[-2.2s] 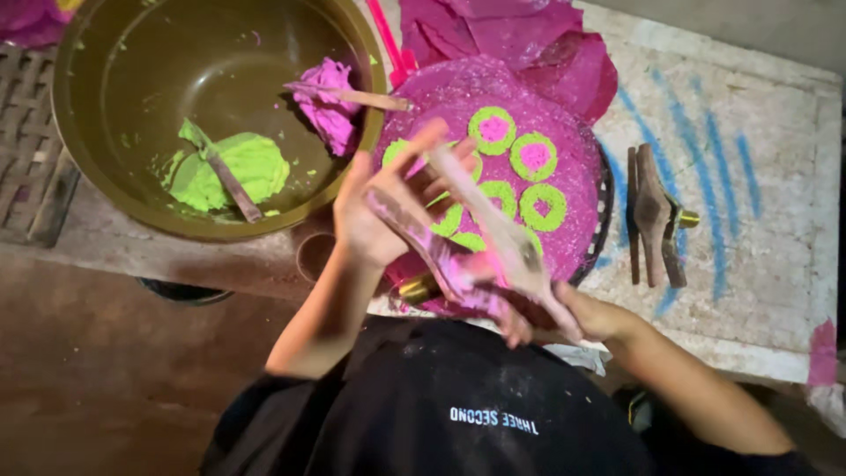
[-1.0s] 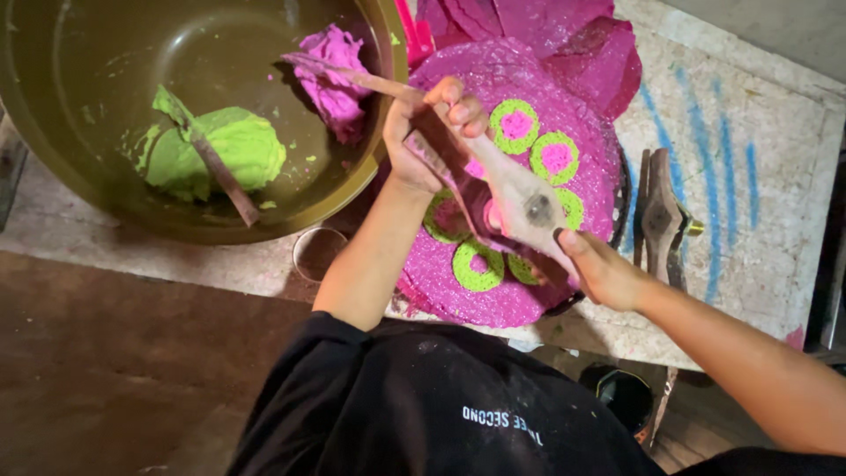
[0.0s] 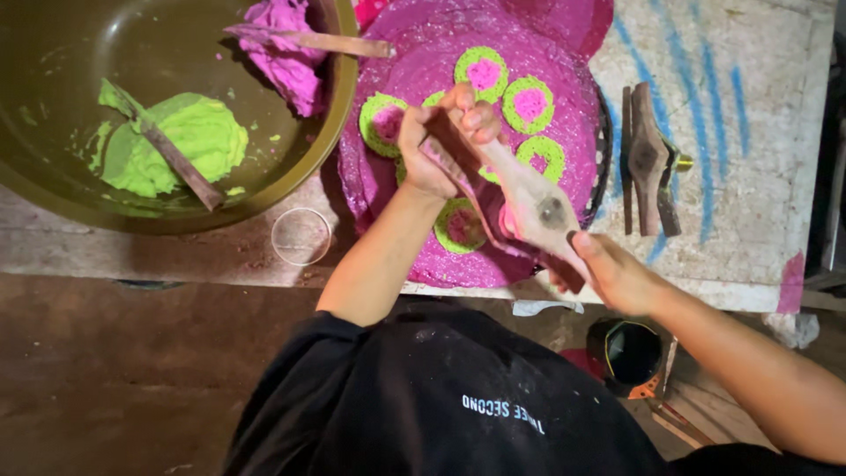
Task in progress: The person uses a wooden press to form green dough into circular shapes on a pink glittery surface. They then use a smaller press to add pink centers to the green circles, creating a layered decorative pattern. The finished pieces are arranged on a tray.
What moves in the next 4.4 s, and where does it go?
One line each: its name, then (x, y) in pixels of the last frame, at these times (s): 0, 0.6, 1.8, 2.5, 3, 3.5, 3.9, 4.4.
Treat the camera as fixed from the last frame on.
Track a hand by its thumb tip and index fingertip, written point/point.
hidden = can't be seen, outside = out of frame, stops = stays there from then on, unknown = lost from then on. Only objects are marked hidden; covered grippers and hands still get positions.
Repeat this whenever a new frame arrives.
wooden press with pink dough: (529, 212) (588, 209) (523, 167) (596, 163) (569, 155) (618, 9) (583, 32) (584, 5)
round pink sheet with nine green and pink dough circles: (476, 159) (476, 159) (476, 159) (476, 159) (476, 159) (476, 159) (476, 159) (458, 161)
left hand: (429, 102)/(458, 107) (504, 85)/(539, 89) (441, 43)/(463, 58) (525, 19)/(544, 45) (501, 37)/(517, 61) (346, 137)/(364, 122) (353, 206)/(335, 173) (349, 179)/(334, 164)
right hand: (576, 238)/(547, 275) (641, 232)/(591, 265) (570, 190)/(549, 233) (643, 187)/(605, 230) (610, 185)/(588, 221) (633, 67)/(627, 76) (584, 77)/(611, 78) (553, 133)/(570, 131)

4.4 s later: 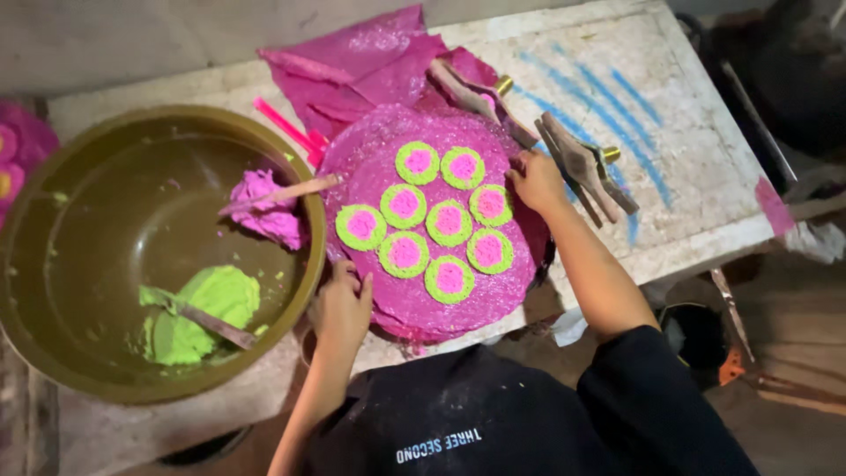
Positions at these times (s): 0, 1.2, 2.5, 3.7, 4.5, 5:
wooden press with green dough: (582, 163) (582, 163) (585, 156) (467, 324) (434, 376) (66, 348)
round pink sheet with nine green and pink dough circles: (439, 222) (666, 82) (643, 75) stops
thin white ring mold: (312, 346) hidden (340, 346) (445, 276) stops
left hand: (369, 280)/(354, 273) (573, 63)/(570, 63) (350, 361)/(314, 372) (537, 328)/(532, 313) (387, 436)/(380, 400) (118, 366)/(97, 344)
right hand: (509, 176)/(521, 169) (773, 8)/(775, 7) (600, 191)/(628, 143) (551, 341)/(542, 298) (573, 366)/(564, 325) (195, 265)/(133, 218)

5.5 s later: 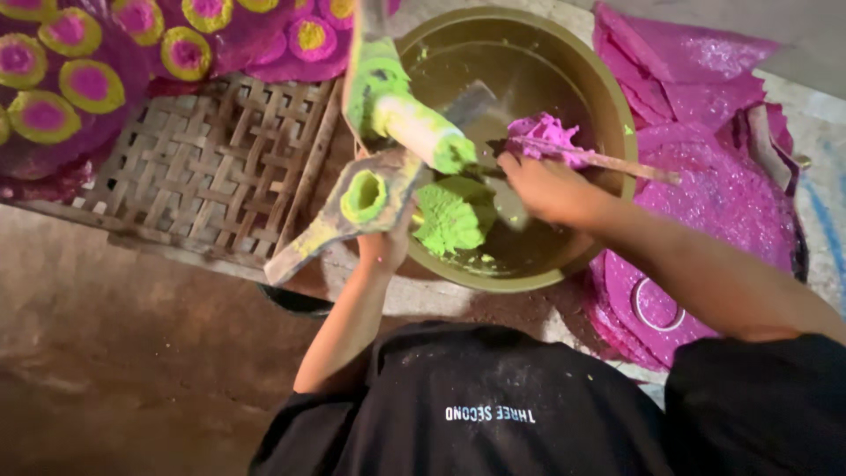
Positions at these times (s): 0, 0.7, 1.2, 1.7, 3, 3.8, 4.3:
wooden press with green dough: (374, 172) (380, 188) (364, 140) (426, 192) (416, 170) (416, 139) (416, 140)
wooden spatula with green dough: (486, 172) (481, 201) (511, 226) (547, 203) (524, 194) (485, 199) (494, 216)
lump of green dough: (452, 216) (452, 216) (445, 228) (450, 236) stops
left hand: (410, 195)/(400, 178) (419, 205)/(386, 168) (391, 156)/(360, 113) (458, 214)/(456, 151) (417, 188)/(419, 131) (433, 160)/(405, 108) (432, 160)/(405, 97)
right hand: (528, 183)/(517, 174) (512, 221)/(504, 214) (552, 247)/(534, 225) (609, 205)/(581, 183) (603, 201)/(575, 183) (508, 231)/(499, 194) (514, 245)/(506, 208)

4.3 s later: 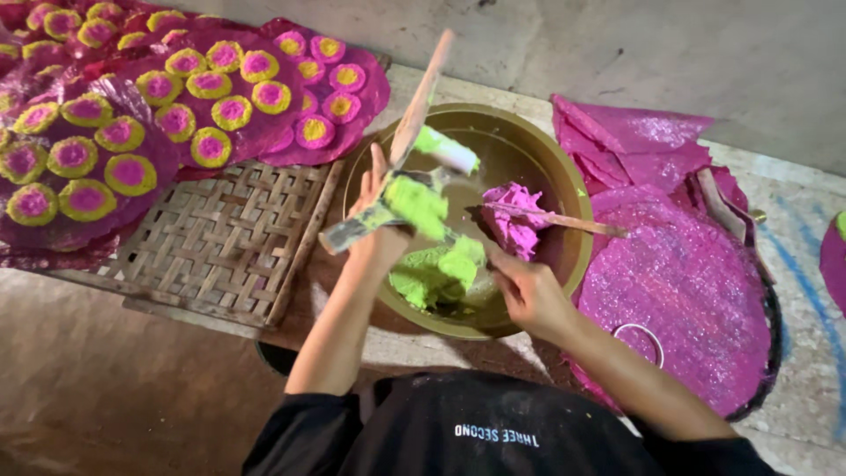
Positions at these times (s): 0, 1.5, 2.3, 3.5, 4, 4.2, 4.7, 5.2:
wooden press with green dough: (403, 192) (436, 225) (385, 188) (345, 167) (795, 303) (824, 355) (788, 348) (841, 329)
wooden spatula with green dough: (476, 251) (466, 237) (469, 222) (496, 210) (614, 290) stops
left hand: (418, 208)/(392, 157) (455, 265)/(461, 206) (401, 216)/(380, 168) (395, 207)/(377, 182) (733, 365)/(747, 329) (762, 379)/(757, 354) (792, 376)/(779, 358) (606, 322)/(582, 299)
right hand: (496, 275)/(485, 243) (511, 251)/(507, 241) (500, 265)/(491, 242) (513, 240)/(498, 220) outside outside (842, 374)/outside outside/(801, 368)

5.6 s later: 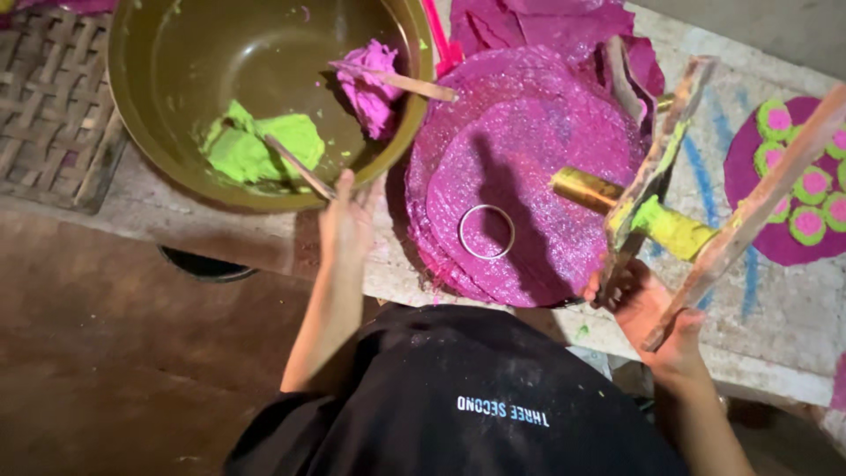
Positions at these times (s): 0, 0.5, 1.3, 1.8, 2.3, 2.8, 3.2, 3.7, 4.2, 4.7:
wooden press with green dough: (668, 222) (539, 247) (533, 232) (535, 227) (538, 240) (698, 269) (709, 275) (706, 276) (632, 263) (538, 210)
thin white ring mold: (486, 231) (486, 231) (486, 231) (486, 231) (486, 231) (488, 251) (450, 164) (467, 200) (501, 237) (503, 235)
large olive plastic basin: (270, 73) (228, 72) stops
left hand: (345, 174)/(354, 168) (401, 149)/(485, 111) (428, 150)/(448, 146) (428, 142)/(462, 143) (449, 150)/(478, 155) (488, 289)/(494, 206) (446, 177)/(417, 109) (448, 235)/(455, 203) (518, 263)/(521, 214) (442, 106)/(473, 129)
right hand: (711, 317)/(607, 257) (621, 286)/(541, 303) (593, 253)/(568, 299) (580, 245)/(582, 281) (592, 261)/(581, 303) (760, 338)/(644, 312) (743, 340)/(646, 312) (734, 346)/(643, 301) (691, 322)/(600, 299) (583, 232)/(572, 280)

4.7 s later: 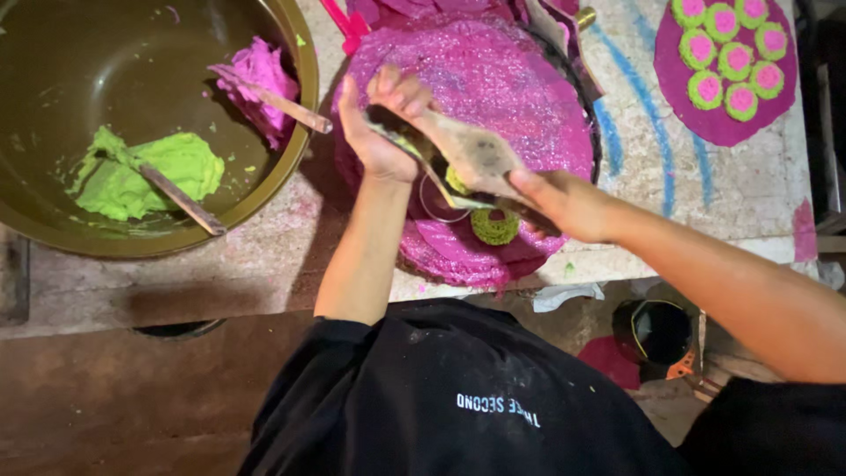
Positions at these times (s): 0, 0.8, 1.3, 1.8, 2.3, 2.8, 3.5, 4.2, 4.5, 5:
wooden press with green dough: (469, 161) (447, 161) (583, 130) (644, 193) (477, 361) (471, 397) outside outside outside (1, 131)
thin white ring mold: (447, 196) (447, 196) (438, 188) (446, 165) (421, 113) (421, 113) (421, 113) (421, 113) (421, 113) hidden
wooden spatula with green dough: (169, 189) (169, 189) (169, 189) (169, 189) (169, 189) (169, 189) (169, 189) (103, 174) (68, 178) outside
lump of green dough: (148, 175) (148, 175) (148, 175) (148, 175) (148, 175) (148, 175) (148, 175) (105, 161) (22, 164) (73, 180)
left hand: (343, 77)/(381, 94) (339, 81)/(362, 102) (456, 199)/(440, 121) (444, 203)/(436, 109) (500, 320)/(520, 317) (413, 406)/(417, 377) outside outside outside (52, 153)/outside
right hand: (518, 172)/(524, 222) (487, 179)/(491, 197) (636, 171)/(598, 205) (675, 250)/(602, 250) (570, 403)/(597, 328) (573, 434)/(561, 377) (115, 150)/(141, 108) (163, 199)/(165, 171) (155, 184)/(140, 169) (84, 127)/(91, 109)

